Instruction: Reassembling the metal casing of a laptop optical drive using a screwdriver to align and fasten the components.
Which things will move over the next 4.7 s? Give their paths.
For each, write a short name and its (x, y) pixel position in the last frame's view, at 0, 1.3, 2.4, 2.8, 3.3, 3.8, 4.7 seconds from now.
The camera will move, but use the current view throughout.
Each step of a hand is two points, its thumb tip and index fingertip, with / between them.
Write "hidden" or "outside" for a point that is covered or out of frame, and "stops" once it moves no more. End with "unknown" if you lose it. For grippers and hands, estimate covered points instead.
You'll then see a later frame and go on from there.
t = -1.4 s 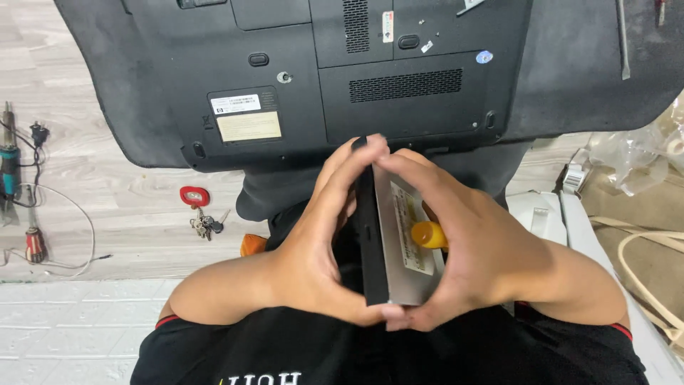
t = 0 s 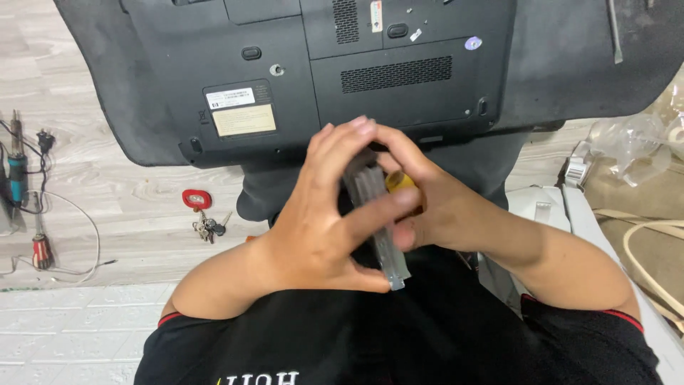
silver laptop optical drive: (376, 219) (351, 186) (375, 207) (369, 198) (385, 186) (393, 187) (383, 188)
yellow-handled screwdriver: (400, 184) (449, 246) (479, 284) (462, 279) (513, 231) (517, 264) hidden
left hand: (412, 274)/(409, 194) (333, 257)/(310, 98) (369, 327)/(274, 121) (356, 299)/(294, 123) (347, 248)/(328, 108) (369, 251)/(347, 118) (399, 281)/(336, 127)
right hand: (406, 238)/(353, 129) (390, 285)/(394, 186) (404, 301)/(390, 255) (392, 303)/(376, 236) (433, 249)/(425, 197) (461, 249)/(450, 209) (427, 282)/(394, 230)

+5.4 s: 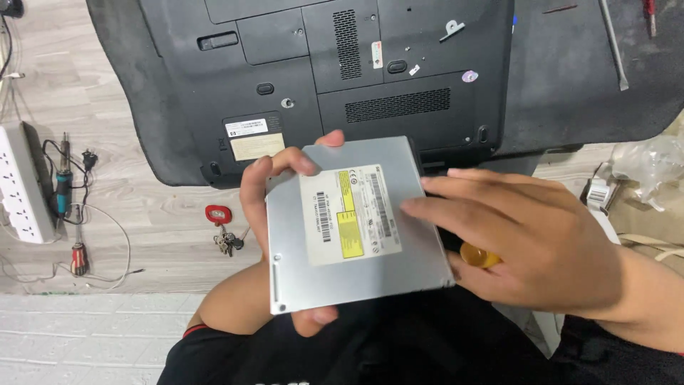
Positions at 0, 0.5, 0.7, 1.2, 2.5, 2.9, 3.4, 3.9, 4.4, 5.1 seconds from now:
silver laptop optical drive: (355, 225) (363, 230) (367, 243) (369, 256) (381, 284) (393, 263) (334, 238) (349, 226) (344, 240) (348, 224)
yellow-handled screwdriver: (480, 256) (472, 169) (488, 175) (491, 236) (489, 282) (491, 253) (460, 280) (413, 321) (416, 305) (420, 276)
left hand: (324, 304)/(260, 165) (332, 319)/(305, 180) (331, 328)/(317, 188) (320, 311)/(325, 196) (340, 308)/(347, 266) (345, 318)/(357, 203) (328, 300)/(313, 178) (360, 291)/(321, 156) (397, 318)/(306, 237) (378, 240)/(374, 253)
right hand: (432, 240)/(416, 202) (420, 201)/(405, 155) (419, 206)/(409, 157) (430, 231)/(438, 194) (435, 279)/(426, 257) (450, 246)/(448, 205) (424, 302)/(436, 280) (392, 296)/(378, 269) (394, 269)/(372, 238) (391, 252)/(379, 217)

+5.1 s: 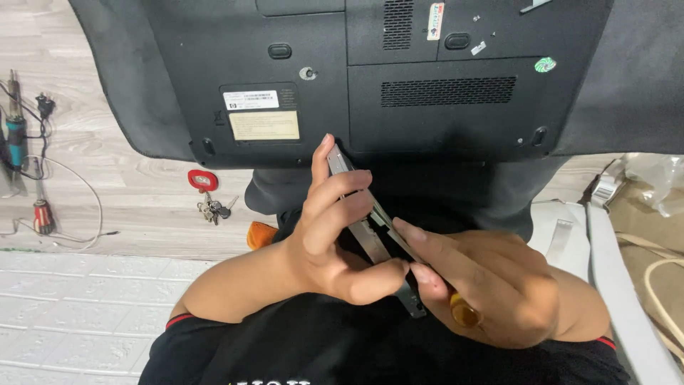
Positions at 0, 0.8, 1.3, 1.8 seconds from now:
silver laptop optical drive: (374, 233) (387, 218) (381, 222) (379, 224)
yellow-handled screwdriver: (464, 311) (500, 255) (567, 327) (490, 326)
left hand: (408, 255)/(404, 272) (422, 246)/(380, 179) (416, 248)/(387, 208) (416, 259)/(392, 202)
right hand: (425, 272)/(418, 234) (446, 256)/(440, 187) (570, 335)/(586, 321) (500, 323)/(493, 308)

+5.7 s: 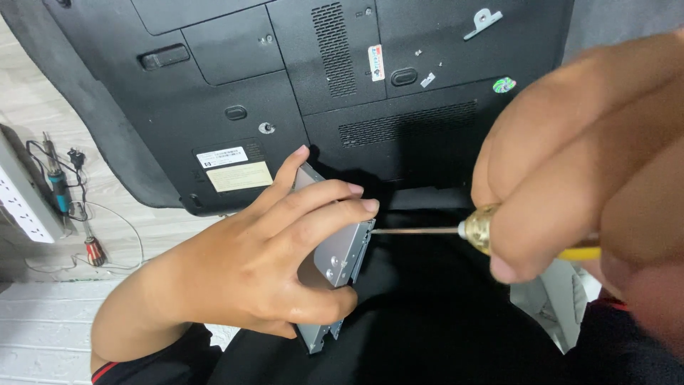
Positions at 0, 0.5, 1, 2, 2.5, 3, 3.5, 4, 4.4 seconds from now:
silver laptop optical drive: (340, 255) (337, 265) (302, 244) (301, 337) (298, 325) (270, 311) (301, 305) (322, 289) (355, 279)
yellow-handled screwdriver: hidden hidden (576, 147) (480, 183) (503, 177) (532, 143) (443, 297) (393, 326) (402, 331)
left hand: (332, 294)/(340, 298) (342, 313)/(338, 301) (323, 301)/(316, 301) outside/(278, 383) outside/(284, 371) outside/(239, 326) outside/(312, 348) outside/(332, 323) (361, 368)/(359, 291)

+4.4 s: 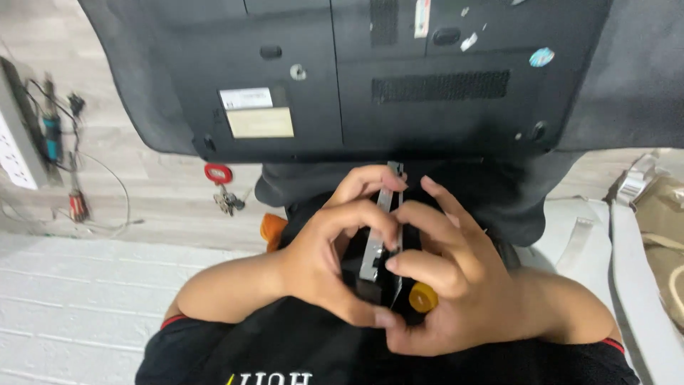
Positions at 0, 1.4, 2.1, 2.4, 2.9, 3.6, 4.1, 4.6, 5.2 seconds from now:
silver laptop optical drive: (383, 241) (393, 238) (405, 242) (405, 241) (366, 271) (409, 276) (436, 271) (438, 266) (384, 226)
yellow-handled screwdriver: (423, 297) (453, 225) (464, 287) (463, 280) (476, 252) (525, 287) (553, 298) (549, 304) (463, 288)
left hand: (383, 325)/(388, 251) (397, 205)/(410, 186) (396, 308)/(419, 206) (401, 311)/(415, 202) (348, 326)/(359, 218) (363, 313)/(370, 252) (385, 314)/(403, 279) (400, 326)/(402, 280) (414, 265)/(400, 238)
right hand: (380, 313)/(398, 260) (379, 300)/(401, 284) (389, 297)/(422, 258) (394, 305)/(428, 244) (421, 252)/(440, 204) (471, 278)/(479, 254) (519, 304)/(520, 271) (502, 309)/(520, 281) (419, 259)/(421, 246)

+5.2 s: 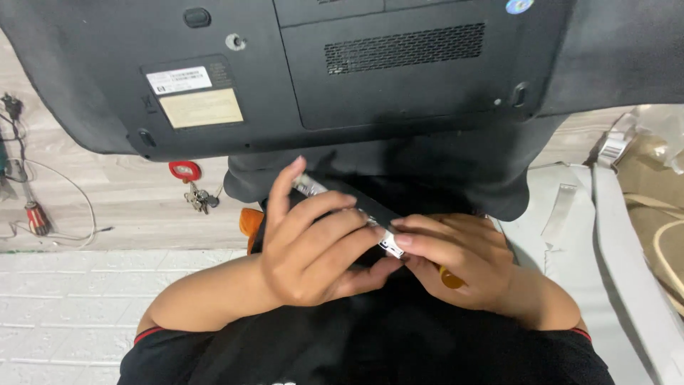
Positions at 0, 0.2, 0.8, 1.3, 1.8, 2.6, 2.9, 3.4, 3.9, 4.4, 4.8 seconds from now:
silver laptop optical drive: (361, 217) (368, 203) (367, 202) (379, 187) (367, 193) (387, 285) (396, 284) (406, 282) (394, 269) (421, 275) (414, 272)
yellow-handled screwdriver: (452, 277) (450, 264) (432, 246) (423, 217) (414, 187) (439, 289) (442, 283) (450, 277) (433, 260) (462, 272) (453, 267)
left hand: (396, 258)/(380, 229) (408, 251)/(382, 222) (407, 230)/(389, 222) (404, 214)/(388, 196) (374, 189)/(367, 180) (373, 345)/(388, 285) (399, 360)/(395, 289) (412, 353)/(409, 273) (409, 351)/(409, 263) (418, 350)/(419, 270) (419, 354)/(410, 271)
right hand: (403, 248)/(404, 235) (400, 242)/(402, 228) (395, 227)/(394, 228) (392, 217)/(389, 198) (371, 207)/(371, 173) (400, 352)/(411, 255) (401, 350)/(406, 235) (404, 343)/(412, 216) (391, 319)/(410, 201) (423, 344)/(449, 211) (411, 334)/(435, 210)

